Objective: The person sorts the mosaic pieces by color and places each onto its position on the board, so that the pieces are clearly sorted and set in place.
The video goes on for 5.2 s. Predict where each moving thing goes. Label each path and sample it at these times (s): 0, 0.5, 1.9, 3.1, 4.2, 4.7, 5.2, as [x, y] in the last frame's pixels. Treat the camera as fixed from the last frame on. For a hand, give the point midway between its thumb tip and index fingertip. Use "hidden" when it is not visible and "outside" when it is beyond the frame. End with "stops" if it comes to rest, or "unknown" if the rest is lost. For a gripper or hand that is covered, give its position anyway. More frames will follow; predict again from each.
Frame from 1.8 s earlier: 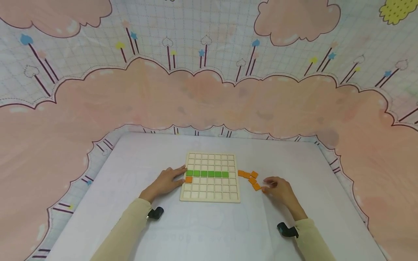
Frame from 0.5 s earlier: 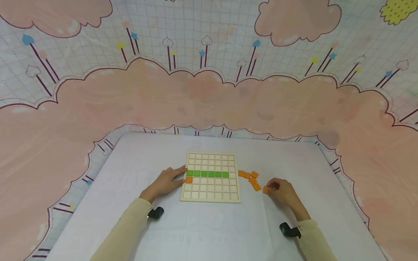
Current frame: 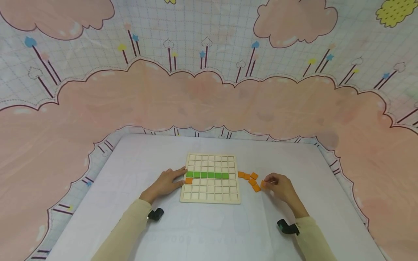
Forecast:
orange square mosaic tile: [264, 185] [255, 176] [220, 173] [200, 178] [196, 181] stops
right hand: [260, 183] [251, 177] [216, 172] [196, 177] [194, 179] [193, 176] [198, 172]

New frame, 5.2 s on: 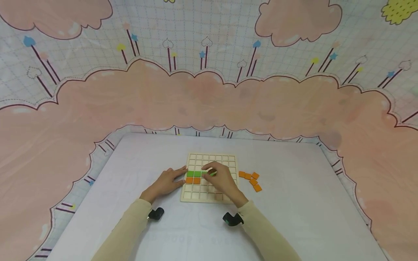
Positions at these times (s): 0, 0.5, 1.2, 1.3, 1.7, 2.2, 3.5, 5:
orange square mosaic tile: [255, 175] [255, 175] [255, 175] [255, 175] [255, 175] [255, 175] [256, 175] [240, 171]
right hand: [198, 172] [209, 173] [232, 174] [235, 174] [243, 174] [248, 175] [252, 175] [234, 170]

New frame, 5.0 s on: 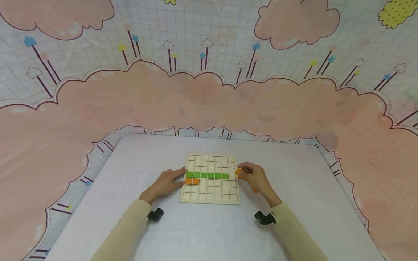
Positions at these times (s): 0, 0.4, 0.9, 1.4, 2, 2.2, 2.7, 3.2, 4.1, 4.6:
orange square mosaic tile: [239, 172] [230, 172] [218, 174] [211, 177] [206, 180] stops
right hand: [234, 170] [226, 171] [213, 172] [207, 176] [202, 178] [201, 179] [200, 180] [201, 179] [207, 173] [222, 172]

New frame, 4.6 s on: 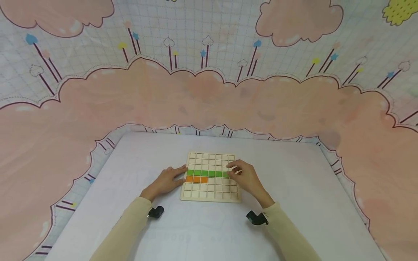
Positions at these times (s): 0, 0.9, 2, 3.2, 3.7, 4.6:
orange square mosaic tile: [257, 187] [257, 187] [257, 187] [259, 186] [255, 182] [237, 176]
right hand: [222, 170] [245, 176] [255, 185] [255, 186] [253, 182] [232, 176]

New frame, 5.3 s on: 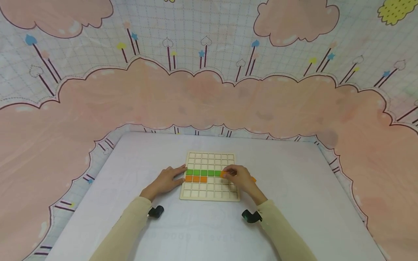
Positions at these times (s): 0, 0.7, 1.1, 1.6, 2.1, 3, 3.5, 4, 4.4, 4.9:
orange square mosaic tile: [223, 174] [215, 176] [212, 178] stops
right hand: [219, 174] [210, 176] [208, 176] [207, 177] [207, 178] [207, 177] [210, 174] [221, 174] [232, 174] [244, 175]

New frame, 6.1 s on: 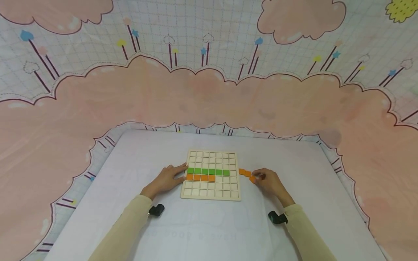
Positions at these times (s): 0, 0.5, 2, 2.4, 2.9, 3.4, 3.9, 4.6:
orange square mosaic tile: [253, 179] [253, 179] [249, 175] [243, 172] [235, 171] [226, 172] [221, 177] [219, 178]
right hand: [249, 178] [249, 179] [246, 174] [240, 172] [231, 170] [223, 172] [217, 174] [215, 177]

